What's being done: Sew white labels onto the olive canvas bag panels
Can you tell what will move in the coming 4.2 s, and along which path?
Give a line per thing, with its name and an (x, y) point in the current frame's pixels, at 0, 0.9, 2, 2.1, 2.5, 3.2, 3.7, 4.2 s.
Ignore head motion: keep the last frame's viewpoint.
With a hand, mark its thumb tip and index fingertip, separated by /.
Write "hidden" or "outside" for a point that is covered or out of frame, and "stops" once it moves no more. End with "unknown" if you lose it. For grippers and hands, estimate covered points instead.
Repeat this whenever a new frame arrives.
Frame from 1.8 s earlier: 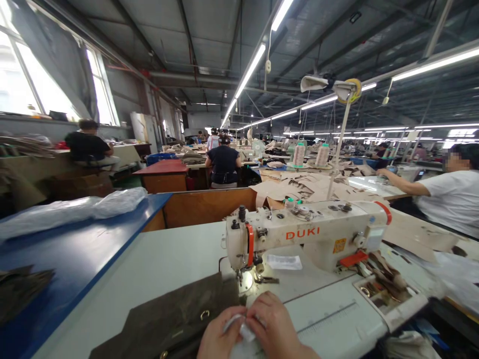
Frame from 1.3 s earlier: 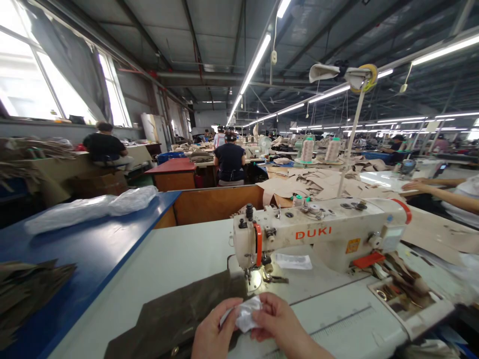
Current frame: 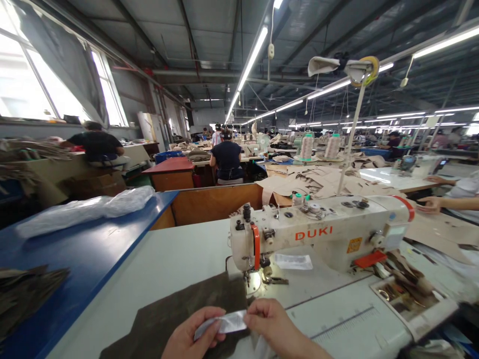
olive canvas bag panel: (178, 319) (178, 319) (178, 319) (178, 319) (180, 320) (185, 310) (187, 310) (188, 303)
white fabric label: (222, 324) (240, 301) (241, 302) (241, 302) (227, 305) (230, 290) stops
white fabric label: (262, 348) hidden hidden hidden hidden (266, 327) stops
left hand: (218, 320)/(223, 319) (227, 307)/(241, 305) (224, 316)/(243, 305) (225, 315)/(243, 306) (227, 319)/(242, 305) (242, 309)/(247, 287) (244, 315)/(249, 292) (244, 310)/(251, 288)
right hand: (240, 320)/(249, 326) (256, 331)/(249, 334) (255, 334)/(249, 334) (256, 333)/(249, 335) (253, 310)/(249, 312) (254, 293)/(252, 296) stops

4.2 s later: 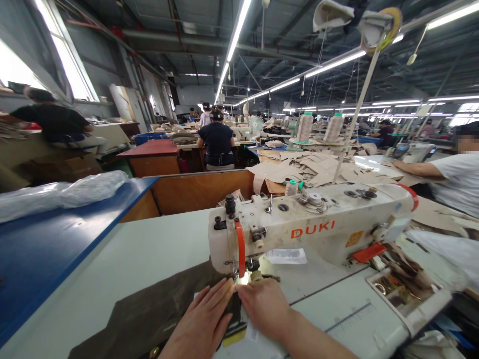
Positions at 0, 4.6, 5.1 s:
olive canvas bag panel: (159, 313) (125, 271) (125, 271)
white fabric label: (213, 290) (176, 249) (176, 249)
white fabric label: (252, 330) outside outside
right hand: (241, 295)/(242, 299) (240, 329)/(228, 330) (222, 353)/(210, 327)

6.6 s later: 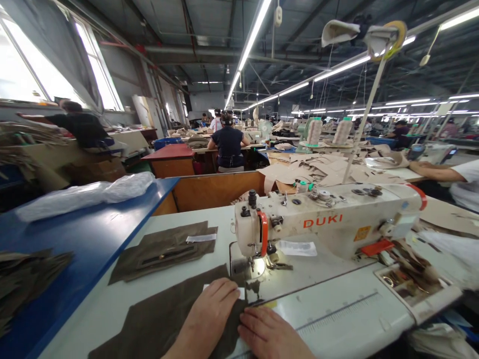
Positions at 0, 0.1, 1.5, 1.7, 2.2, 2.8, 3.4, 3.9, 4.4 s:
olive canvas bag panel: (171, 317) (171, 317) (171, 317) (171, 317) (174, 315) (184, 301) (187, 294) (189, 291) (187, 287)
white fabric label: (225, 291) (227, 292) (240, 294) (238, 294) (225, 297) (233, 280) (235, 275) (236, 273) (234, 269)
left hand: (222, 302)/(240, 298) (225, 303)/(241, 299) (222, 308)/(241, 299) (224, 311)/(240, 300) (237, 317)/(244, 296) (242, 300)/(250, 280) (246, 291)/(253, 274) (246, 290)/(255, 273) (246, 284)/(252, 267)
right hand: outside/(238, 332) outside/(238, 332) (248, 333)/(241, 322) (247, 311)/(242, 303) (249, 305)/(244, 299) (254, 282)/(253, 286) (258, 278)/(257, 283) stops

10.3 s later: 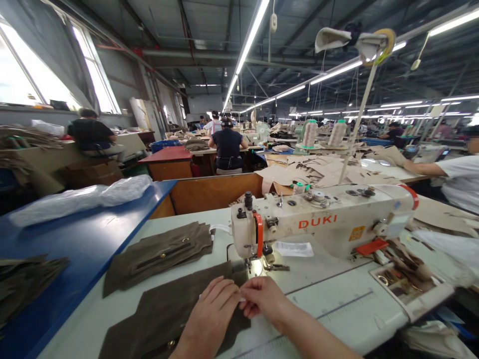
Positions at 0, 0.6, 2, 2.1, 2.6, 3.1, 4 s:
olive canvas bag panel: (178, 314) (178, 314) (182, 305) (182, 305) (188, 293) (190, 289) (190, 286)
white fabric label: (239, 297) (245, 291) (228, 293) (228, 292) (231, 279) (232, 275) (233, 270)
left hand: (231, 300)/(243, 299) (232, 297)/(246, 298) (238, 309)/(246, 293) (239, 308)/(247, 293) (243, 293)/(250, 279) (243, 290)/(253, 275) (242, 281)/(250, 269)
right hand: (237, 288)/(236, 298) (247, 346)/(239, 326) (249, 308)/(248, 301) (250, 303)/(249, 300) (254, 282)/(252, 285) (256, 279)/(253, 281) (254, 281)/(255, 286)

